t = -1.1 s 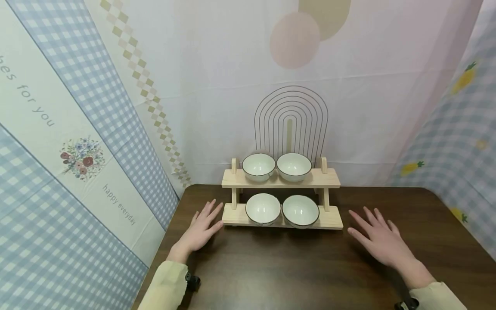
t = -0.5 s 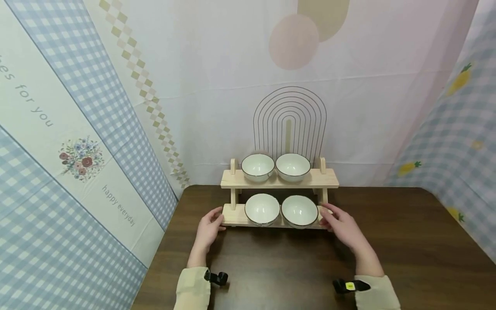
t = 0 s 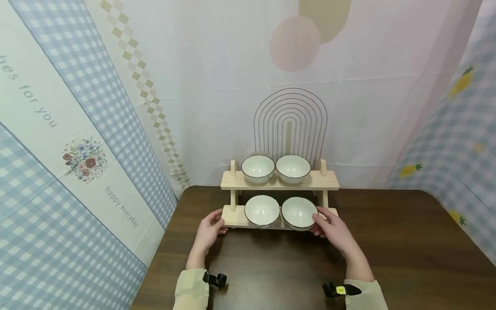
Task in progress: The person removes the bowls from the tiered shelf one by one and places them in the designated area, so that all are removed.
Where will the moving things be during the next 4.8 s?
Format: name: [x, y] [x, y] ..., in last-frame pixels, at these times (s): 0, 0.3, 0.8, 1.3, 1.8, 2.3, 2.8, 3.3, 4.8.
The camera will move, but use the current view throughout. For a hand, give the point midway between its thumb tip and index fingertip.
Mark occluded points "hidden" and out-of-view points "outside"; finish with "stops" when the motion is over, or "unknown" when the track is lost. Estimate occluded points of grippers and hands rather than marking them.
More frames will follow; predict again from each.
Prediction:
white bowl with dark rim: [299, 214] [300, 213] [304, 221] [303, 237] [272, 250] [243, 245] [239, 241] stops
right hand: [316, 211] [317, 212] [319, 219] [315, 228] [285, 237] [258, 237] [255, 235] [254, 234] [284, 219]

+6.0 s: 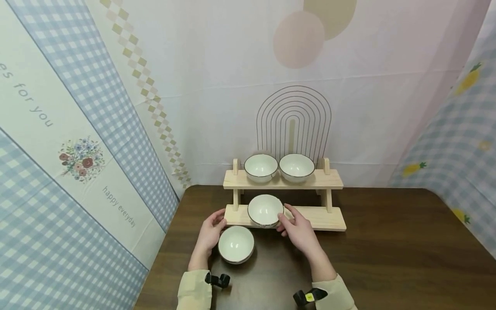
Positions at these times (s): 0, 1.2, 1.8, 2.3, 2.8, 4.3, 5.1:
white bowl with dark rim: [266, 211] [264, 214] [264, 214] [265, 214] [269, 218] [274, 256] [268, 265]
right hand: [283, 208] [278, 214] [279, 214] [280, 215] [284, 218] [286, 245] [279, 253]

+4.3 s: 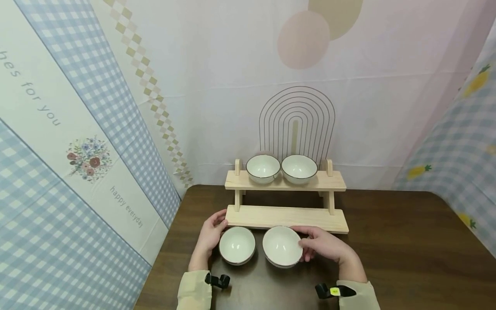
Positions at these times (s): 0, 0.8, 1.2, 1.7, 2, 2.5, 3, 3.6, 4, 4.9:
white bowl with dark rim: [283, 247] [278, 256] [277, 256] [276, 254] [276, 253] [276, 253] [278, 247] [279, 247] [279, 247] [283, 239]
right hand: [294, 236] [289, 244] [288, 243] [288, 242] [287, 242] [288, 240] [290, 233] [291, 233] [291, 233] [299, 219]

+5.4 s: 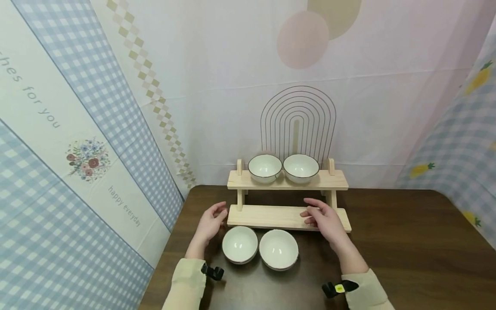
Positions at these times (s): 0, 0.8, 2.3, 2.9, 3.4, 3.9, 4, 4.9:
white bowl with dark rim: [301, 169] [301, 169] [302, 163] [302, 163] [302, 165] [302, 170] [302, 170] [310, 178]
left hand: [229, 206] [230, 176] [235, 174] stops
right hand: [309, 202] [326, 164] [316, 159] [317, 159] [317, 162] [318, 168] [319, 169] [327, 179]

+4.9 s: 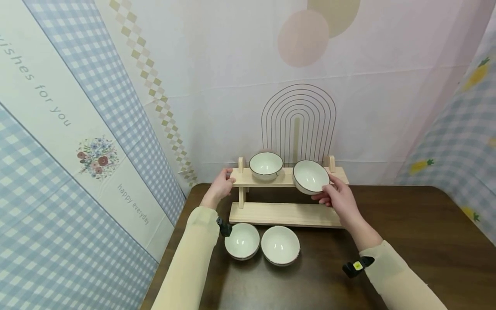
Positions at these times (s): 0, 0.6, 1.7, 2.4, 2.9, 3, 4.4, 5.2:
white bowl with dark rim: [311, 177] [319, 193] [329, 228] [326, 247] [326, 242] stops
right hand: [327, 178] [335, 193] [344, 223] [339, 236] stops

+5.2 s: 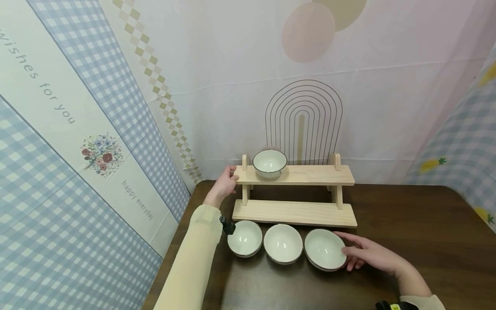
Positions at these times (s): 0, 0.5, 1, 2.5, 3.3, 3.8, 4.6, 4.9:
right hand: [340, 239] [346, 241] [343, 221] [289, 155] [285, 160] [286, 160] [289, 161] [291, 162]

